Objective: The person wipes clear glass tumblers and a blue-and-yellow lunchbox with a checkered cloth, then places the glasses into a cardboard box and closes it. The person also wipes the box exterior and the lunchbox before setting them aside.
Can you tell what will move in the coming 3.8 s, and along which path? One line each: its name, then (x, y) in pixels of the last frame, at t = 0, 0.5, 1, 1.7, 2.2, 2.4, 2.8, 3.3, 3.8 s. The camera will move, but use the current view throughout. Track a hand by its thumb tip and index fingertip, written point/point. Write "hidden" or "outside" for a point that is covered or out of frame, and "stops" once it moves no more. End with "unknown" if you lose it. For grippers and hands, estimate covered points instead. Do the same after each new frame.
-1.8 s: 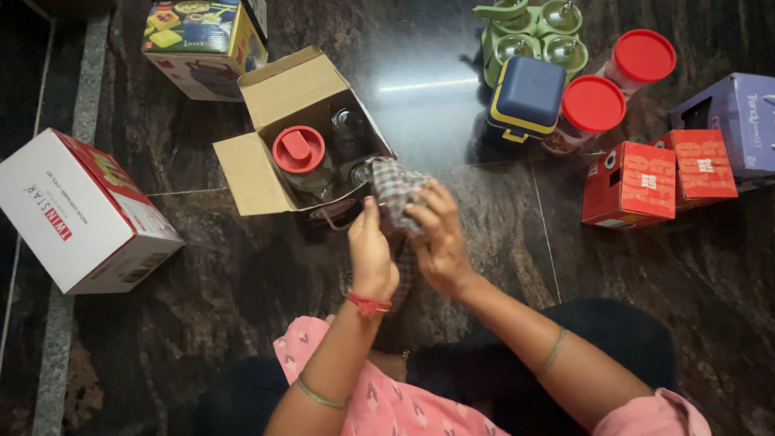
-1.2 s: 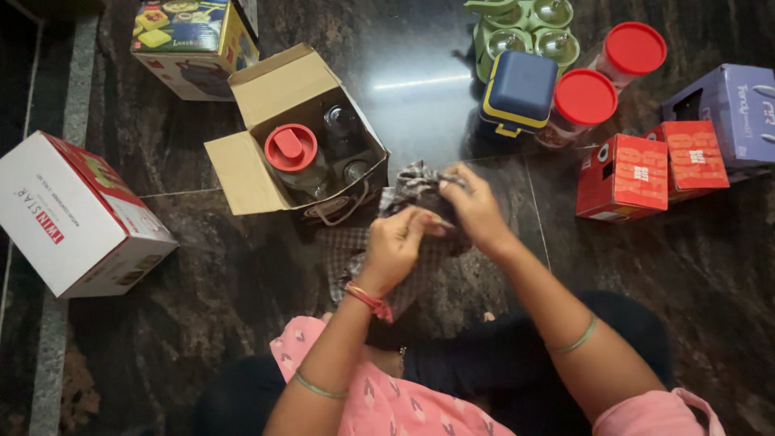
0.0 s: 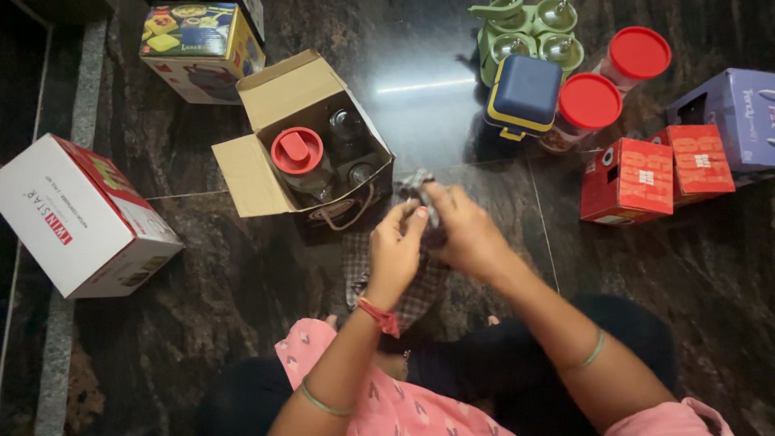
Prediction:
checkered cloth: (409, 260) (425, 254) (405, 214) (363, 272) (457, 216) (414, 216) (425, 216) (431, 261) (416, 239)
clear glass tumbler: (421, 218) (432, 214) (395, 212) (420, 215) (400, 213) (387, 208) (405, 212) (418, 215) (395, 208)
left hand: (422, 209)/(418, 204) (428, 219)/(431, 206) (394, 204)/(371, 188) (460, 238)/(405, 181) (412, 208)/(382, 189) (393, 204)/(369, 188) (413, 209)/(407, 183) (450, 236)/(411, 186) (383, 205)/(388, 184)
right hand: (431, 249)/(424, 187) (435, 249)/(427, 179) (406, 247)/(414, 187) (451, 186)/(436, 213) (459, 175)/(453, 178) (408, 235)/(419, 196) (424, 227)/(429, 190) (455, 189)/(435, 195) (415, 220)/(426, 188)

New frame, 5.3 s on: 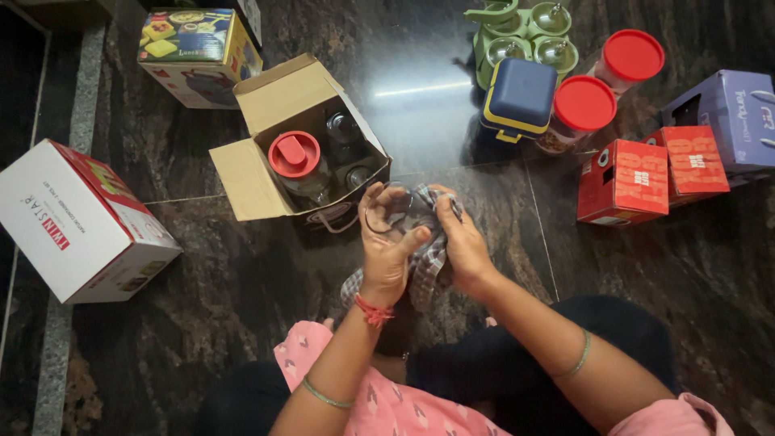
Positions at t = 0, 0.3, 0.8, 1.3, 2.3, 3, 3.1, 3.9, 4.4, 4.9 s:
checkered cloth: (421, 248) (425, 250) (427, 216) (428, 254) (420, 204) (416, 267) (421, 273) (428, 233) (425, 235) (420, 241)
clear glass tumbler: (400, 212) (401, 210) (388, 205) (412, 211) (400, 220) (395, 209) (387, 210) (409, 226) (406, 226) (380, 203)
left hand: (427, 233)/(384, 184) (390, 226)/(370, 184) (374, 213)/(382, 198) (413, 235)/(389, 182) (391, 208)/(399, 210) (404, 212)/(387, 192) (409, 217)/(374, 189) (417, 239)/(424, 196) (412, 240)/(424, 193) (400, 226)/(365, 176)
right hand: (446, 197)/(426, 191) (440, 196)/(416, 194) (409, 240)/(427, 200) (464, 201)/(436, 193) (401, 244)/(402, 205) (416, 246)/(416, 183) (438, 238)/(411, 193) (407, 268)/(407, 233) (405, 255)/(406, 218) (435, 233)/(450, 196)

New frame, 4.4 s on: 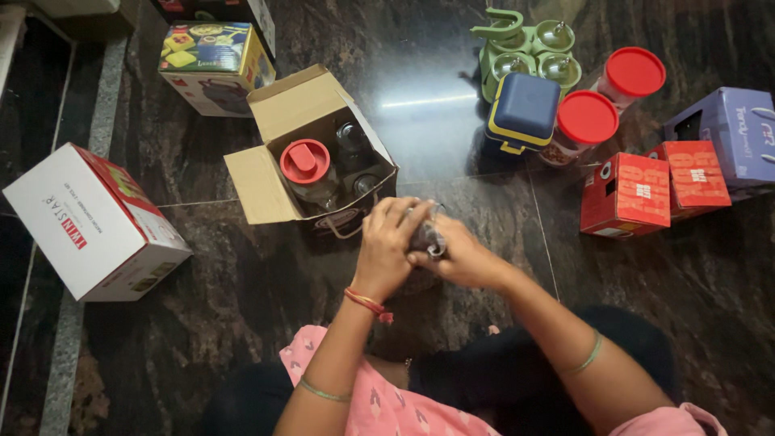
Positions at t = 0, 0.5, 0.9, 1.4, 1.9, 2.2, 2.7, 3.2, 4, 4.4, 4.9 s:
checkered cloth: (430, 242) (424, 248) (410, 255) stops
clear glass tumbler: (412, 233) (383, 213) (368, 214) (303, 205) (299, 135) (313, 136) (314, 162) (326, 173) (334, 175) (341, 177) (334, 191)
left hand: (418, 247)/(430, 201) (406, 232)/(373, 183) (409, 224)/(369, 185) (328, 190)/(316, 172) (387, 233)/(364, 199) (384, 230)/(365, 198) (384, 233)/(367, 199) (387, 232)/(367, 197) (411, 250)/(367, 196) (407, 247)/(367, 193) (365, 219)/(332, 189)
right hand: (410, 261)/(412, 225) (440, 240)/(454, 204) (413, 250)/(411, 207) (358, 211)/(353, 187) (366, 140)/(382, 119) (372, 162)/(384, 120) (370, 190)/(361, 142) (377, 192)/(360, 150) (386, 184)/(380, 163) (387, 181)/(379, 160) (393, 155)/(396, 131)

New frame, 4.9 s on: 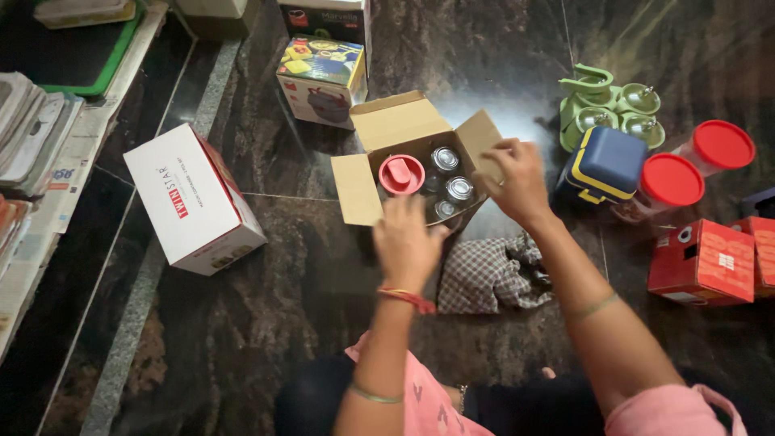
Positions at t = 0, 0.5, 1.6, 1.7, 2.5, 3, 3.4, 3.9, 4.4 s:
left hand: (447, 232)/(419, 198) (397, 237)/(377, 217) (413, 230)/(391, 226) (416, 234)/(392, 224) (427, 234)/(400, 219) (428, 237)/(395, 214) (428, 237)/(393, 214) (431, 238)/(402, 219) (431, 237)/(404, 217)
right hand: (480, 177)/(488, 155) (462, 219)/(470, 174) (469, 223)/(483, 191) (471, 226)/(488, 190) (430, 195)/(421, 188) (426, 203)/(419, 201) (425, 201)/(417, 197) (414, 205)/(411, 200) (415, 205)/(412, 200)

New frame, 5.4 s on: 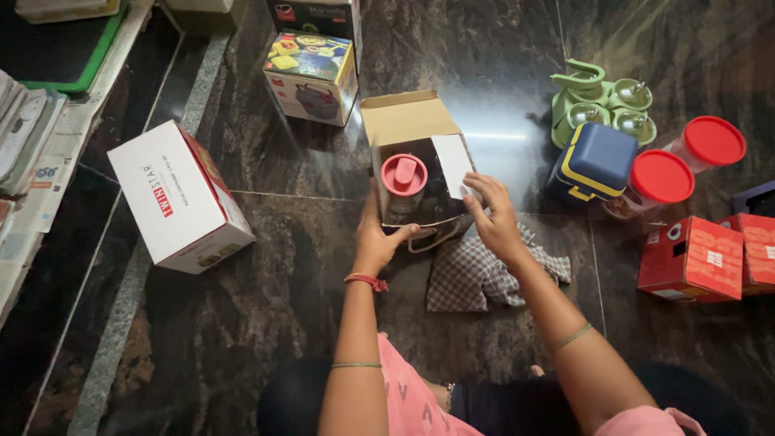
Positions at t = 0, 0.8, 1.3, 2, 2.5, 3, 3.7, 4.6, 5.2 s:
checkered cloth: (482, 272) (482, 272) (482, 272) (482, 272) (482, 272) (482, 272) (482, 272) (507, 218) (450, 236)
dark cardboard box with rope handle: (420, 178) (419, 178) (423, 178) (425, 176) (432, 182) (426, 183) (425, 185) (448, 194) (447, 194)
left hand: (418, 226)/(379, 183) (418, 235)/(390, 192) (420, 232)/(392, 193) (420, 232)/(390, 192) (423, 232)/(376, 178) (421, 230)/(380, 179) (418, 219)/(392, 190) (457, 263)/(440, 217) (450, 257)/(437, 219)
right hand: (467, 198)/(466, 183) (452, 190)/(473, 136) (443, 172)/(472, 125) (488, 124)/(472, 120) (507, 125)/(463, 126) (458, 216)/(445, 190) (493, 214)/(506, 176) (537, 160)/(536, 151) (438, 200)/(431, 175)

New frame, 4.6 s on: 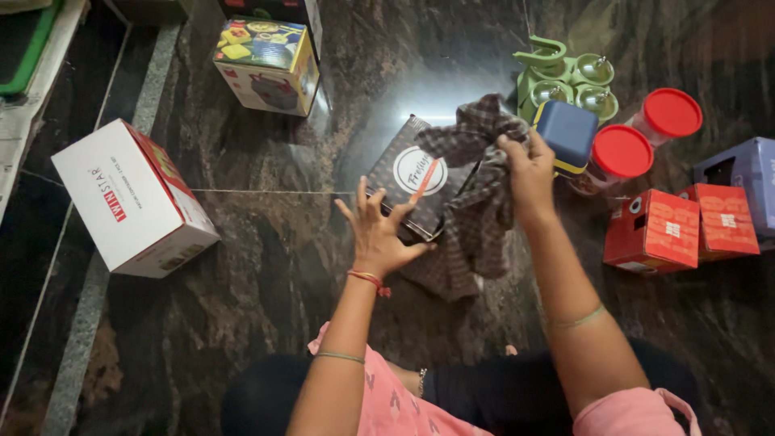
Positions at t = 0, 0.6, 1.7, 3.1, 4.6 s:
checkered cloth: (477, 200) (423, 221) (420, 209) (424, 286) (432, 271)
left hand: (432, 248)/(411, 203) (424, 243)/(407, 206) (427, 229)/(382, 189) (438, 222)/(420, 185) (388, 196)/(344, 166)
right hand: (503, 139)/(502, 130) (409, 186)/(400, 161) (424, 240)/(414, 225) (464, 196)/(449, 190) (447, 208)/(465, 188)

